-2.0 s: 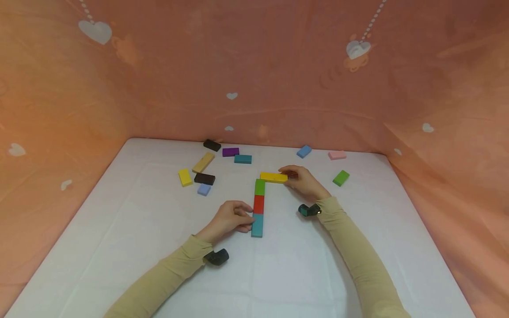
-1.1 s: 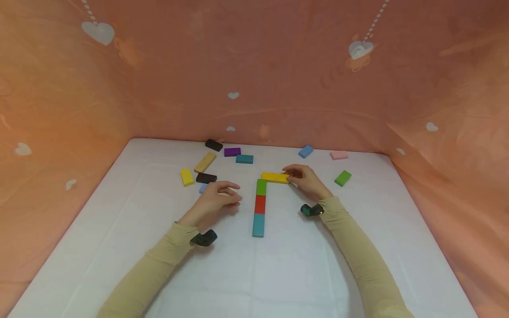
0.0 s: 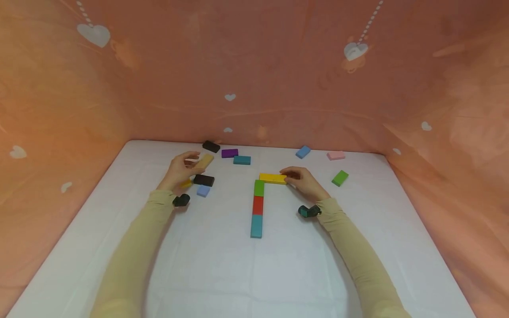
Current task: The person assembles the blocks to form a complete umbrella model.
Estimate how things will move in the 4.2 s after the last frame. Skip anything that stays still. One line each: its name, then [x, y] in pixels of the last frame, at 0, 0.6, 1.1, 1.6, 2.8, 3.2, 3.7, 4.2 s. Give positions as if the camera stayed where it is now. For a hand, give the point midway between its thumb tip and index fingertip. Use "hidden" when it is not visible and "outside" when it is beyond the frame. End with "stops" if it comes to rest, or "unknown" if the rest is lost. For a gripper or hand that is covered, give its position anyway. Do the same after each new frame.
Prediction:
long natural wood block: [204, 163] [203, 164] [204, 167] [208, 168] [241, 176] [243, 176] stops
left hand: [199, 162] [198, 164] [199, 167] [204, 168] [237, 176] stops

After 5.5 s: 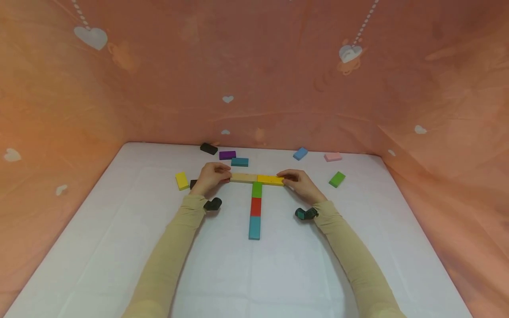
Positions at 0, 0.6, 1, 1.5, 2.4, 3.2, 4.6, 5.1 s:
green block: [337, 179] [337, 179] [337, 179] [337, 179] [337, 179] [337, 179] [330, 175] [313, 171]
right hand: [278, 179] [278, 179] [277, 179] [285, 170] [339, 163] [335, 176] [326, 175] [309, 172]

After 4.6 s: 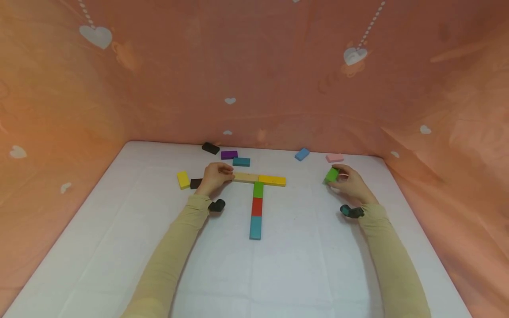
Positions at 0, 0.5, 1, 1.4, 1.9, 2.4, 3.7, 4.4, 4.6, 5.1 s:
green block: [332, 176] [315, 172] [299, 175] [292, 176] stops
right hand: [328, 175] [311, 173] [296, 175] [289, 177] [287, 177] [287, 176] [290, 176] [295, 171] [301, 166] [317, 157]

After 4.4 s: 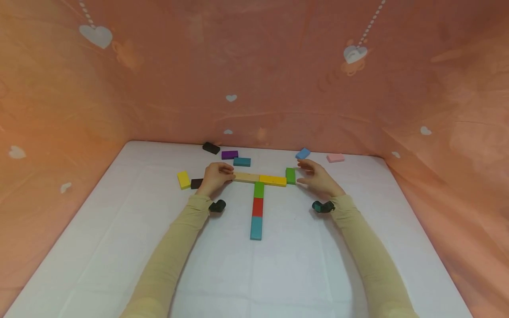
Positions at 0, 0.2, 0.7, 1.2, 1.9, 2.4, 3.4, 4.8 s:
pink block: [336, 157] [336, 157] [336, 157] [336, 157] [330, 161] [327, 163] [323, 168] [288, 157]
right hand: [294, 170] [301, 166] [316, 156] [325, 159] [325, 162] [325, 162] [321, 165] [286, 154]

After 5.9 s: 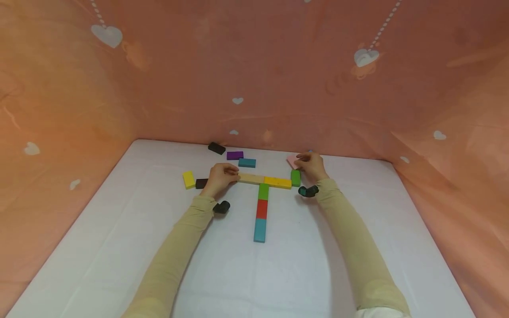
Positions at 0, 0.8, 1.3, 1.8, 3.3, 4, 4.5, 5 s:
right hand: [293, 160] [296, 165] [294, 165] [295, 165] [310, 152] [308, 155] stops

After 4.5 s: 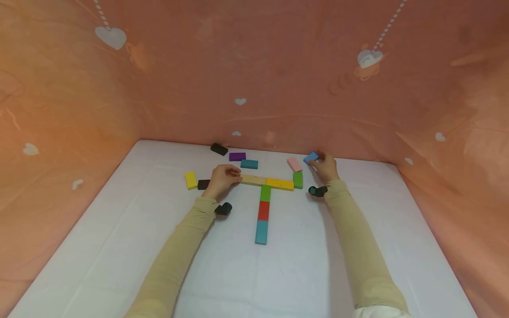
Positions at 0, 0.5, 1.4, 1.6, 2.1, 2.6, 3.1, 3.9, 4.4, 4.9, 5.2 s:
light blue block: [311, 157] [311, 158] [308, 159] [309, 158] [307, 145] [286, 146] [280, 152] [279, 156] stops
right hand: [311, 155] [308, 158] [307, 157] [309, 155] [308, 143] [286, 144] [278, 150] [279, 153] [278, 155] [280, 154] [282, 153]

